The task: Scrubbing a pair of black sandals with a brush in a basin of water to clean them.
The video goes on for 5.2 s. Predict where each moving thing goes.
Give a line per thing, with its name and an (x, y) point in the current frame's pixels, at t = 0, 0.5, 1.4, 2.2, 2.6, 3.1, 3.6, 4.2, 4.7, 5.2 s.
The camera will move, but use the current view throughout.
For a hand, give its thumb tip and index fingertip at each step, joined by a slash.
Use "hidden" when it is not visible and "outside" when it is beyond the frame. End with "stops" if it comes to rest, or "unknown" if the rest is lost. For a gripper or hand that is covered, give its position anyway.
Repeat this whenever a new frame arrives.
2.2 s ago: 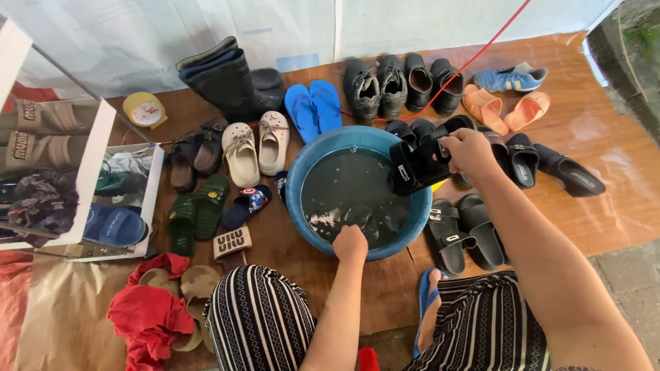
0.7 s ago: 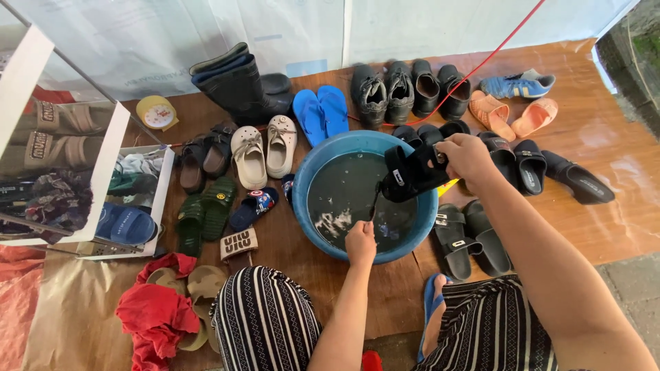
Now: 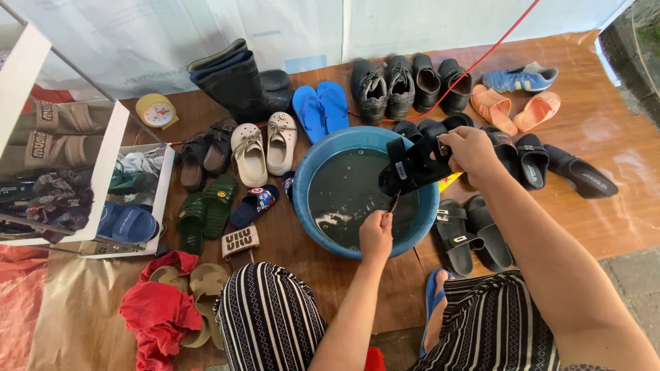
black buckled sandal: (415, 167) (416, 172) (408, 169) (400, 173) (406, 168) (415, 165) (415, 167) (412, 162) (422, 168) (424, 166)
thin black brush: (395, 203) (391, 206) (400, 204) (390, 200) (388, 203) (378, 201) (376, 205) (387, 205) (388, 207) (372, 209)
left hand: (388, 215)/(388, 219) (383, 216)/(382, 217) (395, 218)/(396, 225) (386, 213)/(395, 218) (382, 215)/(387, 219) (370, 216)/(373, 224) (370, 222)/(373, 228) (381, 215)/(385, 219) (377, 221)/(375, 224) (362, 230)/(363, 235)
right hand: (442, 137)/(440, 137) (442, 140)/(439, 143) (431, 148)/(428, 152) (423, 150)/(421, 153) (433, 141)/(430, 144) (441, 141)/(440, 142) (441, 139)/(439, 140) (443, 133)/(440, 136) (447, 142)/(444, 145) (448, 139)/(446, 143)

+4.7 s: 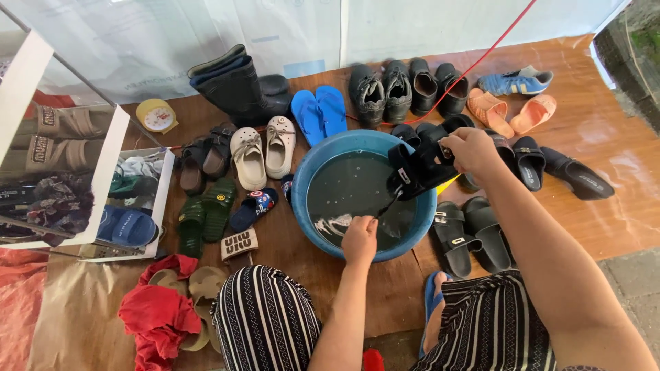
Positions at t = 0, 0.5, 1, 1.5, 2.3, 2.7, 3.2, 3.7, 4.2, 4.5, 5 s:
black buckled sandal: (421, 167) (423, 165) (398, 177) (349, 167) (367, 166) (369, 167) (373, 169) (363, 157) (359, 156) (362, 151) (366, 150)
thin black brush: (388, 207) (373, 210) (375, 146) (376, 143) hidden hidden outside (394, 192) (389, 197) (395, 145) (388, 143)
left hand: (377, 221)/(375, 224) (363, 230)/(364, 235) (367, 171)/(370, 173) (371, 161)/(379, 161) (365, 139)/(370, 150) (369, 146)/(368, 156) (374, 144)/(370, 153) (361, 147)/(352, 151) (351, 144)/(344, 153) (357, 144)/(346, 151) (361, 144)/(355, 151)
right hand: (445, 141)/(442, 144) (446, 138)/(445, 142) (404, 128)/(414, 135) (373, 135)/(386, 134) (348, 151)/(357, 164) (171, 102)/(168, 97) outside (407, 196)/(405, 200) (414, 193)/(406, 194) (424, 154)/(409, 146) (416, 147)/(402, 139)

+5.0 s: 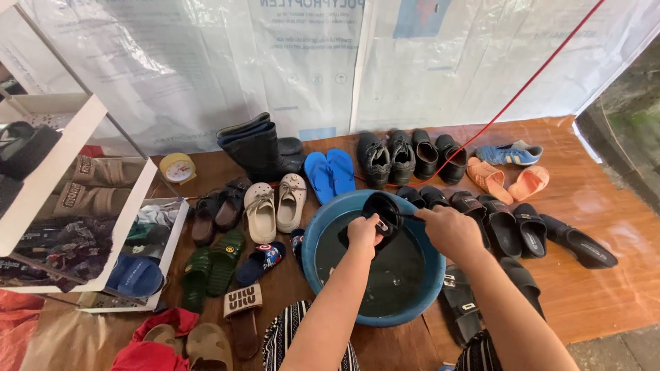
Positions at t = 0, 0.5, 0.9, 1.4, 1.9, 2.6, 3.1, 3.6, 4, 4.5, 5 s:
black buckled sandal: (381, 220) (376, 216) (388, 223) (387, 222) (385, 219) (366, 212) (365, 201) (366, 203) (367, 203) (364, 203) (363, 209)
thin black brush: (405, 215) (414, 210) (415, 207) (416, 207) (414, 206) (411, 211) (410, 222) (401, 220) (399, 214) (418, 269) (381, 280)
left hand: (376, 214)/(369, 220) (370, 209)/(363, 218) (378, 214)/(369, 221) (381, 214)/(370, 222) (382, 217)/(378, 226) (350, 200)/(354, 207) (342, 193)/(347, 198) (339, 194)/(344, 199) (341, 193)/(345, 199) (338, 194)/(345, 197) (343, 197)/(351, 201)
right hand: (431, 221)/(418, 213) (439, 219)/(426, 208) (439, 218)/(425, 206) (442, 217)/(427, 207) (437, 215)/(423, 205) (435, 222)/(421, 210) (431, 232)/(416, 222) (422, 228)/(410, 221) (419, 224)/(408, 214) (430, 260)/(431, 262) (404, 274)/(400, 277)

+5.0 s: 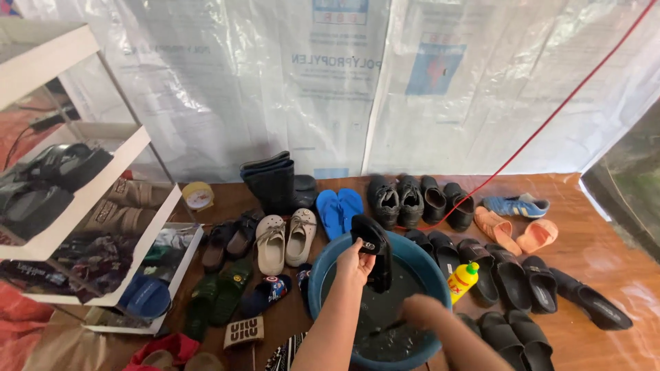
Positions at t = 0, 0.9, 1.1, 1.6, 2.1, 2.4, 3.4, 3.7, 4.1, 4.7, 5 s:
black buckled sandal: (375, 251) (395, 264) (402, 266) (390, 261) (397, 264) (389, 260) (381, 258) (380, 257) (380, 252) (379, 252) (384, 257)
thin black brush: (390, 327) (419, 256) (416, 248) (422, 255) (423, 253) (423, 256) (415, 269) (414, 282) (417, 283) (423, 284) (424, 269)
left hand: (357, 238)/(364, 243) (385, 254)/(379, 261) (394, 260)/(386, 266) (383, 252)/(377, 261) (392, 261)/(388, 268) (379, 249)/(372, 258) (363, 249)/(367, 255) (359, 248)/(364, 254) (359, 243)/(364, 249) (365, 241)/(363, 250) (372, 245)/(368, 254)
right hand: (414, 323)/(410, 325) (440, 265)/(423, 250) (439, 259)/(422, 244) (453, 270)/(435, 255) (448, 265)/(430, 250) (452, 269)/(434, 254) (433, 290)/(422, 279) (435, 304)/(423, 291) (426, 328)/(426, 330) (441, 287)/(430, 283) (451, 268)/(439, 265)

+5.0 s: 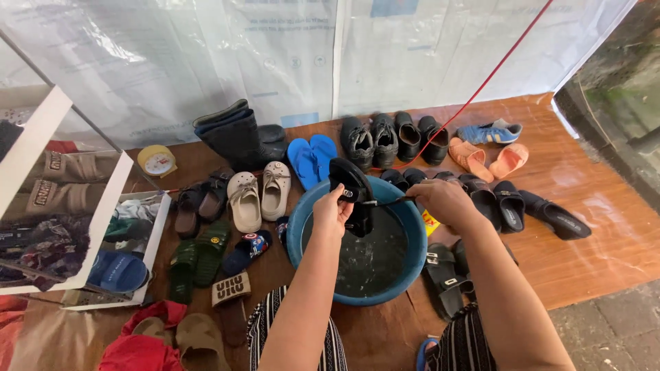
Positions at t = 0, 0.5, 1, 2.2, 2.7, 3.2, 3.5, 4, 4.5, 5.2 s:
thin black brush: (394, 201) (389, 204) (386, 212) hidden hidden (381, 245) (394, 204) (389, 213) (386, 209) (383, 201)
left hand: (340, 183)/(337, 192) (345, 182)/(341, 190) (346, 183)/(334, 191) (338, 185)/(333, 192) (328, 178)/(327, 188) (328, 178)/(326, 188) (335, 181)/(332, 190) (352, 189)/(344, 196) (351, 188)/(340, 195) (346, 184)/(341, 191)
right hand: (420, 196)/(409, 195) (415, 198)/(402, 201) (415, 200)/(407, 207) (386, 229)/(389, 226) (395, 257)/(398, 260) (397, 235)/(398, 237) (438, 202)/(417, 203) (420, 199)/(412, 207) (411, 195)/(409, 203) (404, 204)/(401, 212)

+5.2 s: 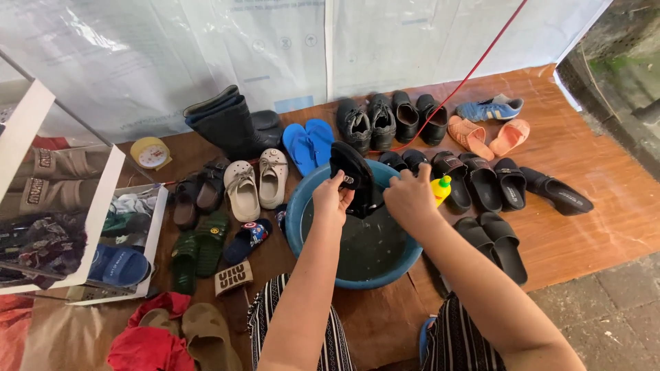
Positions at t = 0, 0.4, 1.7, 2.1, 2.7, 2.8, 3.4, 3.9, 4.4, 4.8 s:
black buckled sandal: (356, 179) (353, 179) (338, 184) (347, 185) (367, 189) (364, 188) (368, 196) (367, 196) (350, 185) (364, 192)
thin black brush: (379, 188) (376, 188) (380, 234) (389, 188) (385, 171) (386, 173) (386, 175) (388, 176) (391, 188) (380, 180)
left hand: (341, 171)/(337, 178) (335, 168)/(336, 177) (328, 173)/(322, 182) (337, 175)/(334, 184) (354, 179)/(351, 186) (351, 179)/(348, 186) (361, 188)/(354, 197) (362, 192)/(356, 199) (337, 179)/(338, 186) (357, 185)/(348, 193)
right hand: (401, 190)/(398, 198) (393, 197)/(391, 202) (397, 225)/(396, 222) (417, 201)/(407, 191) (405, 183)/(395, 171) (407, 184)/(398, 173) (407, 184)/(400, 175) (406, 183)/(403, 178) (412, 199)/(404, 191) (398, 193)/(391, 181)

